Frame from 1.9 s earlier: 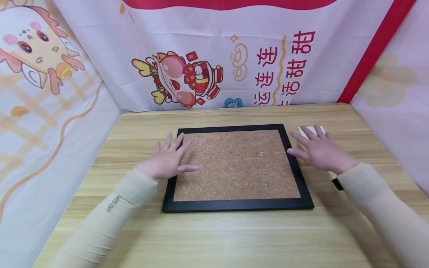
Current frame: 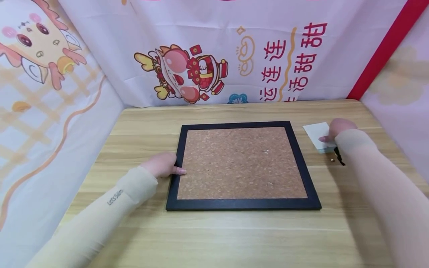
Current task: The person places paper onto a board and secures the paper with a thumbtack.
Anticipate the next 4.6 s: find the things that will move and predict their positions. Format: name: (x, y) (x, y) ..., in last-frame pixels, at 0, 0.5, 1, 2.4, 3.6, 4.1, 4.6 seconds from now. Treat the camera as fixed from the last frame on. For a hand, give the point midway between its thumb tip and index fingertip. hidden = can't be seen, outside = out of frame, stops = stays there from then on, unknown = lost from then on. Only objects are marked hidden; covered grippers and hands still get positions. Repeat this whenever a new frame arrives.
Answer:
pale green note paper: (320, 137) (319, 134) (316, 117) (259, 159) (240, 171) stops
left hand: (177, 172) (176, 171) (178, 170) (217, 156) (231, 179) (228, 179) (221, 179)
right hand: (323, 138) (322, 135) (321, 119) (266, 160) (252, 149) (245, 149) (243, 152)

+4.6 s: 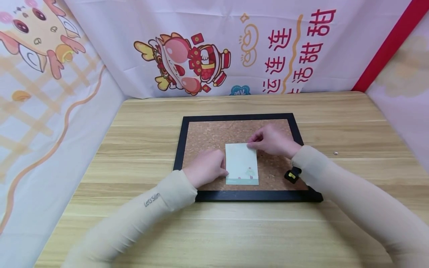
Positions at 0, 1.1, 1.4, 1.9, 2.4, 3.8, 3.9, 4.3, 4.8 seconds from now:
small metal thumbtack: (335, 153) (335, 153) (335, 153) (335, 153) (335, 153) (329, 145) (324, 144) (306, 144) (283, 148)
left hand: (223, 172) (227, 161) (227, 160) unknown
right hand: (245, 146) (245, 148) (246, 148) (276, 123) (323, 134) (326, 149) (323, 148) (304, 147) (281, 150)

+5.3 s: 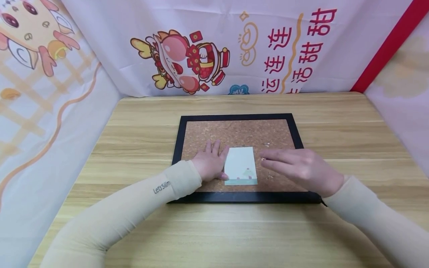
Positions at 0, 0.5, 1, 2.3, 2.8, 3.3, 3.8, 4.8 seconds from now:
small metal thumbtack: (262, 159) (253, 165) (251, 165) (239, 151) (237, 152) (237, 153) (236, 153) hidden
right hand: (261, 163) (257, 179) (255, 176) (238, 150) (235, 152) stops

